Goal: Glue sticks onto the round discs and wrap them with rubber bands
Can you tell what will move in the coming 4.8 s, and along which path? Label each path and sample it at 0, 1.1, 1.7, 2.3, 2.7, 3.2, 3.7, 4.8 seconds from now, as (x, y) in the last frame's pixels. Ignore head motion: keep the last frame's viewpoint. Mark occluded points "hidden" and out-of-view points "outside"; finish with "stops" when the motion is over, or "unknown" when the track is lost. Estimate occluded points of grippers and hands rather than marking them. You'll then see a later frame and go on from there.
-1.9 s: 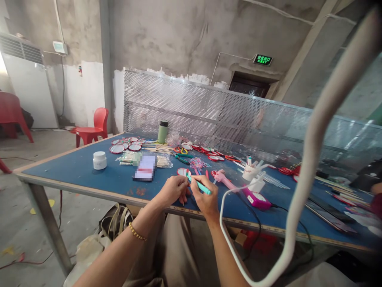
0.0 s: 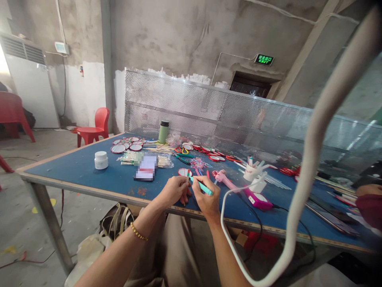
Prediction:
flat wooden stick with green tip: (189, 179) (189, 178) (189, 179) (189, 179) (188, 179) (188, 179) (186, 180) (184, 186)

